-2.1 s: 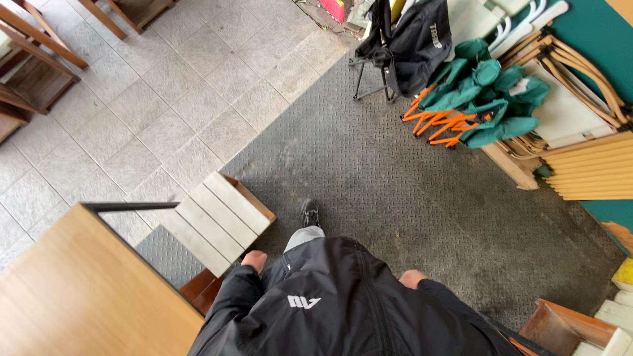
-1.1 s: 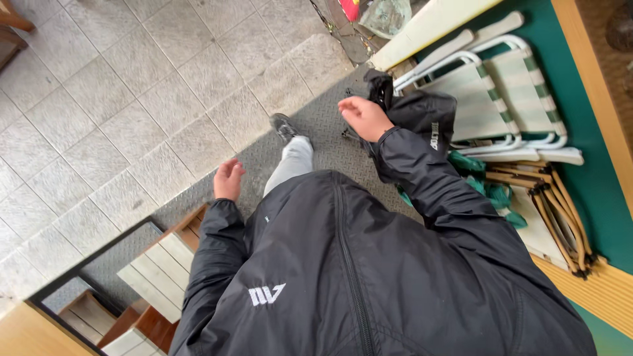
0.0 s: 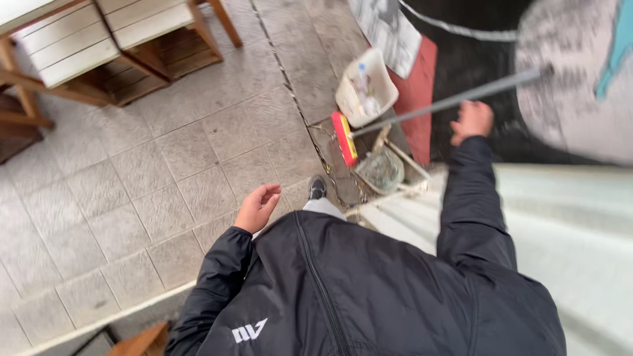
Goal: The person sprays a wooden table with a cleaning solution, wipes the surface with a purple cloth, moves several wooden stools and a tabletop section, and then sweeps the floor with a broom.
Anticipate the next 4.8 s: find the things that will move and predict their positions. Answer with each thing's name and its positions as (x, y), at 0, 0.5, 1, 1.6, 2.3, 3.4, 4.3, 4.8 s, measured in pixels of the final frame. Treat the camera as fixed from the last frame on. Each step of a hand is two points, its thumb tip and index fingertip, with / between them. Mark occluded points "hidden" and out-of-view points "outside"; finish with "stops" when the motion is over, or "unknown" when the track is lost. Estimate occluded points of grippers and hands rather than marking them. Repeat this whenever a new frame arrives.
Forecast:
red and yellow broom with grey handle: (420, 112) (371, 114) (209, 256) outside outside outside outside outside
left hand: (275, 198)/(275, 188) (257, 206)/(255, 199) (240, 250)/(223, 239) outside outside outside outside outside
right hand: (462, 102)/(461, 101) (377, 81)/(378, 91) (204, 280)/(213, 265) outside outside outside outside outside

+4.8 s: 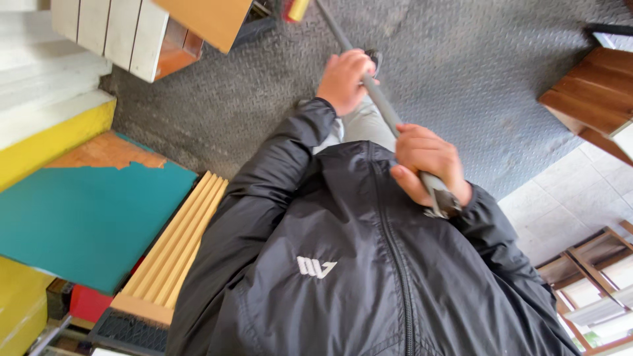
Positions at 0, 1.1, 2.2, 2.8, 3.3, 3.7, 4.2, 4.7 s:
red and yellow broom with grey handle: (374, 91) (303, 28) outside outside outside outside outside outside
left hand: (374, 81)/(366, 71) (322, 35)/(309, 32) (340, 2)/outside outside outside outside outside outside
right hand: (392, 164)/(405, 167) (284, 67)/(305, 70) (317, 25)/(331, 39) outside outside unknown

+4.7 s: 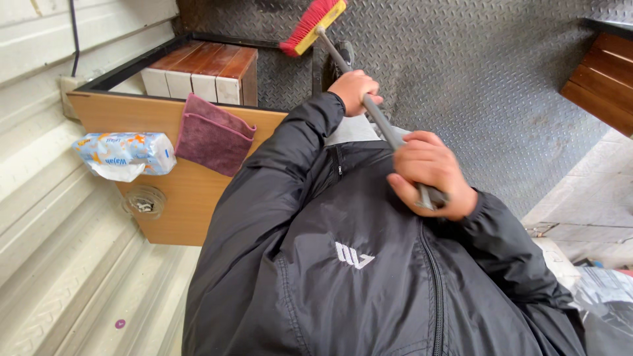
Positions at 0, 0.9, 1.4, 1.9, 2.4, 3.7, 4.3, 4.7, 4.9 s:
red and yellow broom with grey handle: (371, 105) (388, 123) (427, 156) (490, 180) (416, 27) outside outside (565, 19) (533, 55)
left hand: (380, 101)/(366, 100) (380, 106)/(369, 102) (415, 130)/(406, 126) (471, 147)/(459, 144) (399, 3)/(382, 7) (528, 4)/outside outside (505, 42)/(501, 31) (487, 68)/(483, 61)
right hand: (395, 179)/(406, 180) (416, 216)/(437, 220) (443, 231)/(463, 233) (524, 282)/(541, 287) (484, 112)/(496, 119) outside outside (626, 63)/outside (559, 72)/(565, 96)

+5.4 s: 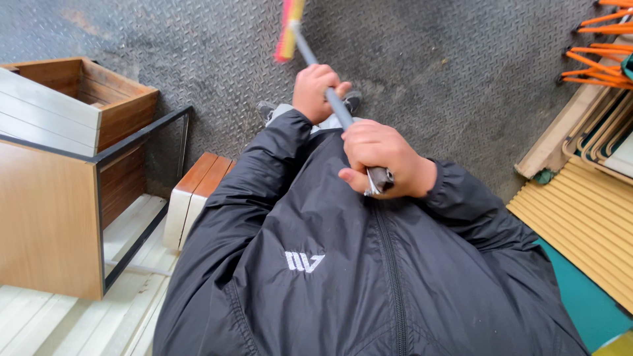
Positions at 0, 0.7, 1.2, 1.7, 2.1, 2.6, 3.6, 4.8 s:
red and yellow broom with grey handle: (332, 99) outside (368, 23) (374, 97) (427, 146) (446, 179) outside outside
left hand: (346, 88)/(332, 90) outside (356, 70)/(352, 59) (350, 94)/(356, 97) (399, 141)/(401, 129) (408, 164)/(413, 162) (571, 14)/outside outside
right hand: (341, 173)/(362, 170) outside (327, 21)/(368, 43) (358, 133)/(353, 148) (426, 211)/(421, 222) (472, 226)/(463, 232) outside outside

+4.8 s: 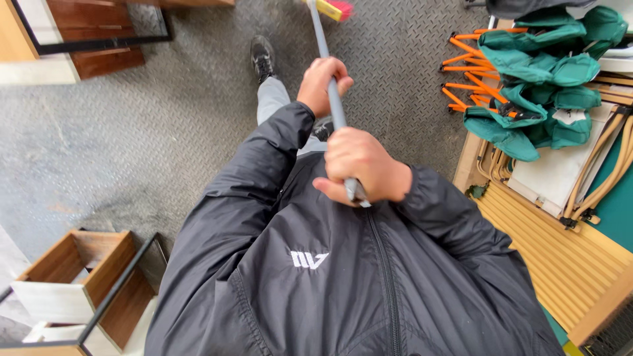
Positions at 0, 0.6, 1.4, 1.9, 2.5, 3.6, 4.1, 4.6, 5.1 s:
red and yellow broom with grey handle: (333, 94) outside outside outside outside hidden hidden outside hidden
left hand: (347, 82)/(338, 80) outside outside outside outside outside outside outside unknown
right hand: (319, 181)/(347, 177) outside outside outside outside unknown

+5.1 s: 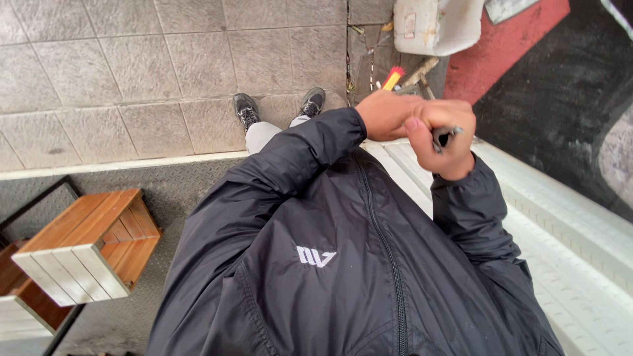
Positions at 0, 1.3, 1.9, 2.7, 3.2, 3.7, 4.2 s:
red and yellow broom with grey handle: (396, 81) (246, 92) (417, 113) (470, 137) (439, 163) (420, 136) (420, 136)
left hand: (416, 128)/(422, 112) (257, 143)/(260, 118) (227, 128)/(225, 104) (326, 112)/(328, 86) (337, 109)/(343, 83) (308, 108)/(306, 95) (204, 166)/(209, 173)
right hand: (410, 116)/(426, 135) (209, 132)/(224, 136) (531, 143)/(523, 153) (540, 179)/(523, 184) (467, 206)/(453, 193) (439, 155)/(423, 157) (257, 47)/(262, 55)

